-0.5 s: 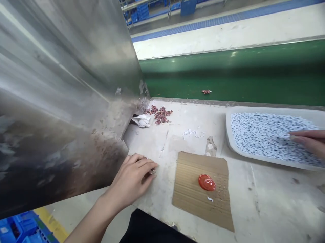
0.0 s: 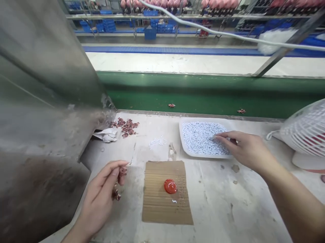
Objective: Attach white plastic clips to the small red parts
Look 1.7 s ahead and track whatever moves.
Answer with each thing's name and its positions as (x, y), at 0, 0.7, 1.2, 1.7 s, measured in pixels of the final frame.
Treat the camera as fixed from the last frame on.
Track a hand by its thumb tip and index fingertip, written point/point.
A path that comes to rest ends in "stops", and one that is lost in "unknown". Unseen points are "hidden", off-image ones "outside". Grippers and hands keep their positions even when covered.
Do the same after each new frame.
small red part: (117, 193) hidden hidden (144, 212)
white plastic clip: hidden (181, 226) (179, 218) (177, 213)
left hand: (119, 170)/(128, 167) (185, 240)/(185, 223) (171, 238)/(180, 239) (153, 220)/(160, 202)

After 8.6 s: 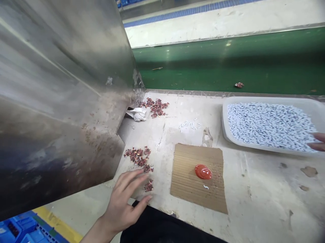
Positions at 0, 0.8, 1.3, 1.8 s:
small red part: (149, 186) (147, 180) (155, 174) (157, 173)
white plastic clip: hidden hidden (250, 198) (257, 205)
left hand: (147, 189)/(149, 177) (150, 184)/(150, 181) (161, 175)/(162, 176) (158, 172)/(163, 170)

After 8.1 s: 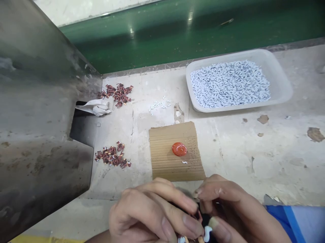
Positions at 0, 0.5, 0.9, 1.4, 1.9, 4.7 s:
small red part: (196, 237) (184, 93) (180, 52) (193, 50) stops
small red part: hidden hidden hidden hidden (117, 157) (151, 181)
white plastic clip: (207, 234) (186, 74) (183, 49) hidden hidden hidden
left hand: outside/(175, 240) (135, 181)/(131, 174) (111, 173)/(111, 164) (115, 164)/(119, 156) (117, 157)/(122, 156) (183, 204)/(183, 191)

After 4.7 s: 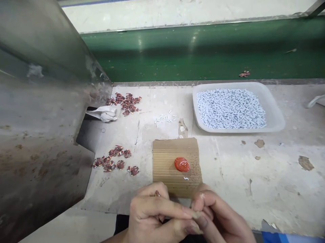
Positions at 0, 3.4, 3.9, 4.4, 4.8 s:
white plastic clip: (194, 215) hidden outside outside outside
left hand: (190, 226)/(191, 211) outside outside outside outside

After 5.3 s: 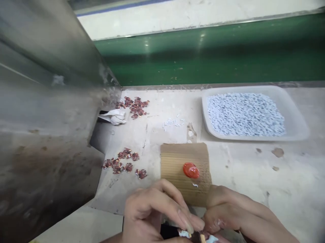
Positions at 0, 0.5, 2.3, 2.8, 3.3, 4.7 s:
small red part: (141, 173) (141, 175) hidden (171, 228) (163, 200) outside
white plastic clip: hidden hidden hidden (214, 240) (202, 197) hidden
left hand: outside/(194, 233) (131, 178)/(138, 169) outside outside (184, 212)/(183, 193) outside

